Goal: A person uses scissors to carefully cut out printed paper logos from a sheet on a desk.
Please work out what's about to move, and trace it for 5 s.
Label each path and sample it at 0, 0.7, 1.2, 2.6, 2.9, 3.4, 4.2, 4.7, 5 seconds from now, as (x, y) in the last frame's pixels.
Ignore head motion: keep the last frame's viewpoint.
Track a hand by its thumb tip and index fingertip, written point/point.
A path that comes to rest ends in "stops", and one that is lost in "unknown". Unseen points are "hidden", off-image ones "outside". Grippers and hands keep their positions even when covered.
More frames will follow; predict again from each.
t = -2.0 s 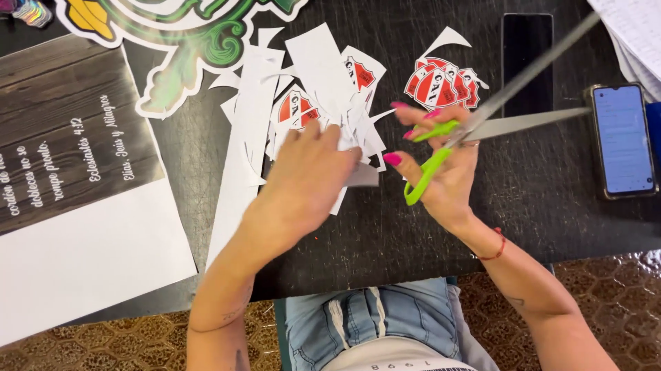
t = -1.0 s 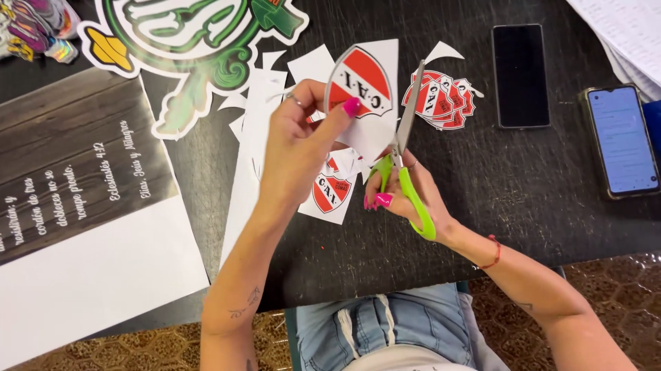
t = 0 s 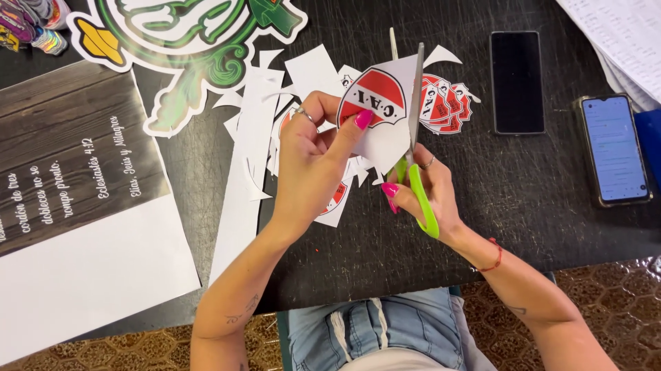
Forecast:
green-handled scissors: (409, 157) (411, 158) (411, 159) (399, 163) (408, 159) (403, 159) (397, 163) stops
red and white shield paper logo: (373, 101) (373, 104) (373, 102) (355, 107) (373, 126) (368, 128) (358, 130) (352, 131) (349, 131)
left hand: (364, 117)/(362, 114) (368, 118)/(366, 118) (370, 120)/(368, 117) (348, 126)/(337, 100) (353, 141)/(362, 111) (347, 139)/(355, 109) (337, 142)/(342, 113) (332, 143)/(332, 110) (330, 142)/(329, 104)
right hand: (389, 187)/(391, 162) (390, 186)/(391, 166) (390, 186)/(390, 173) (381, 197)/(380, 185) (381, 193)/(384, 164) (381, 196)/(383, 176) (378, 197)/(376, 188) stops

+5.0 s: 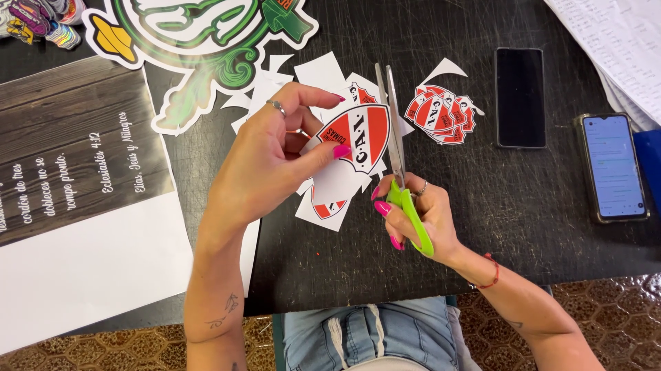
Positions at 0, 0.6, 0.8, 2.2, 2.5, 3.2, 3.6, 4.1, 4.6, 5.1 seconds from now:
red and white shield paper logo: (358, 136) (349, 136) (347, 137) (358, 112) (357, 112) (357, 112) (359, 115) (365, 118) (371, 120) (374, 126)
left hand: (340, 146)/(341, 109) (328, 143)/(329, 107) (325, 141)/(329, 106) (369, 124)/(376, 112) (367, 127)/(377, 114) (367, 128)/(377, 115) (368, 130)/(375, 119) (373, 134)/(380, 122) (378, 132)/(383, 123) (389, 138)/(389, 126)
right hand: (381, 205)/(380, 198) (379, 207)/(380, 199) (377, 206)/(378, 200) (377, 201)/(378, 177) (379, 203)/(377, 178) (380, 203)/(379, 180) stops

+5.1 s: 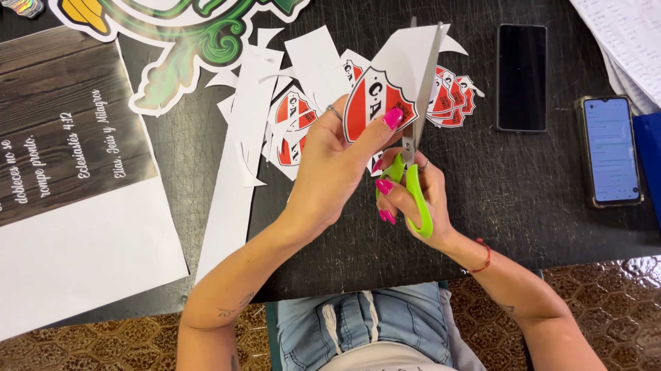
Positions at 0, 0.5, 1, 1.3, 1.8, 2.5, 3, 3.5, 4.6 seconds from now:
green-handled scissors: (409, 151) (405, 154) (392, 161) (391, 161) (389, 161) (398, 162) (405, 158) (408, 156) (399, 155)
red and white shield paper logo: (377, 106) (369, 89) (347, 114) (346, 114) (344, 115) (358, 116) (369, 111) (376, 109) (359, 113)
left hand: (393, 120)/(392, 106) (379, 103)/(381, 90) (350, 130)/(344, 135) (357, 129)/(350, 132) (349, 129)/(345, 133) (363, 131)/(364, 129) (372, 127)/(384, 115) (386, 122)/(391, 108) (372, 113)/(367, 117)
right hand: (379, 179)/(382, 170) (377, 190)/(376, 173) (373, 206)/(372, 179) (375, 203)/(373, 180) (375, 199)/(372, 183) (376, 201)/(374, 178) (379, 192)/(378, 177) (380, 188)/(379, 176) (375, 196)/(375, 172)

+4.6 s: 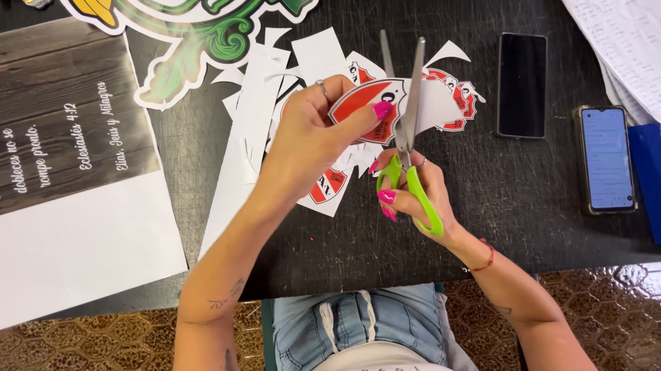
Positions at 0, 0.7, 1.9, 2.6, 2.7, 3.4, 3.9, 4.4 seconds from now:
red and white shield paper logo: (370, 110) (358, 120) (377, 124) (391, 122) (395, 123) (404, 130) (368, 115) (363, 121)
left hand: (383, 110)/(377, 114) (373, 118)/(360, 128) (392, 120)/(382, 132) (398, 120)/(385, 132) (406, 121)/(396, 130) (406, 133)/(391, 143) (384, 103)/(364, 116) (378, 112)/(362, 123)
right hand: (380, 194)/(380, 170) (376, 195)/(376, 175) (383, 196)/(380, 178) (383, 184)/(387, 176) (384, 183)/(384, 175) (378, 190)/(390, 191) (378, 190)/(376, 172) (379, 192)/(379, 169)

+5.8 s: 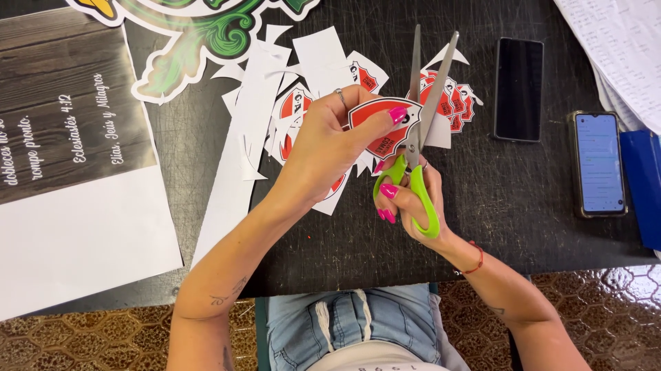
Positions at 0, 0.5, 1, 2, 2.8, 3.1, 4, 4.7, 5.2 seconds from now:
green-handled scissors: (412, 153) (415, 152) (415, 152) (403, 151) (428, 133) (429, 133) (363, 85) (407, 94) (371, 155)
red and white shield paper logo: (384, 125) (387, 128) (392, 131) (433, 96) stops
red and white shield paper logo: (295, 105) (295, 105) (295, 105) (295, 105) (309, 114) (308, 119) (324, 128) (312, 95) (332, 115)
left hand: (399, 115)/(389, 124) (400, 116)/(389, 126) (405, 117)/(387, 132) (351, 19)/(345, 21) (321, 141)/(299, 113) (323, 142)/(299, 108) (335, 126)/(319, 111) (317, 110)/(311, 107) (328, 133)/(323, 126)
right hand: (384, 184)/(383, 171) (385, 180)/(385, 169) (387, 179)/(389, 173) (394, 180)/(379, 172) (398, 158)/(400, 144) (396, 159)/(397, 146) (345, 128)/(356, 89) (377, 130)/(374, 109) (354, 193)/(352, 159)

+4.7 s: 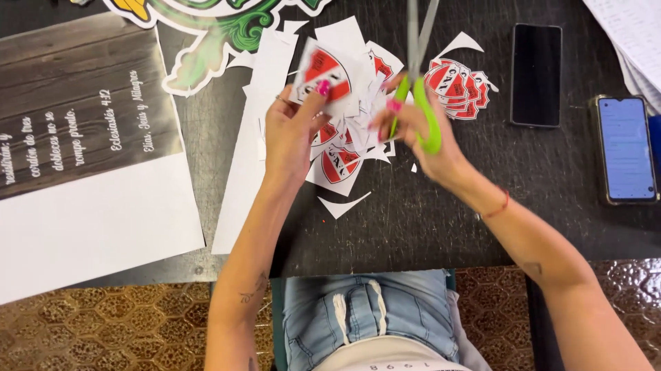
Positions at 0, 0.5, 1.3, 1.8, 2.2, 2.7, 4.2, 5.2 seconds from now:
green-handled scissors: (415, 72) (382, 135) (383, 139) (384, 141) (383, 144) (383, 146) (373, 156) (369, 158)
red and white shield paper logo: (324, 78) (342, 93) (340, 99) (336, 99) (333, 99) (329, 99) (304, 110) (305, 119)
left hand: (329, 89)/(324, 89) (338, 107)/(334, 104) (338, 109)/(336, 110) (336, 109)/(334, 111) (332, 108)/(330, 110) (329, 110)/(325, 112) (306, 118)/(290, 125) (307, 132)/(289, 131)
right hand: (387, 107)/(384, 90) (365, 171)/(364, 141) (367, 174)/(367, 147) (365, 175)/(363, 157) (366, 175)/(364, 162) (369, 178)/(365, 166) (367, 189)/(363, 182) (357, 193)/(356, 182)

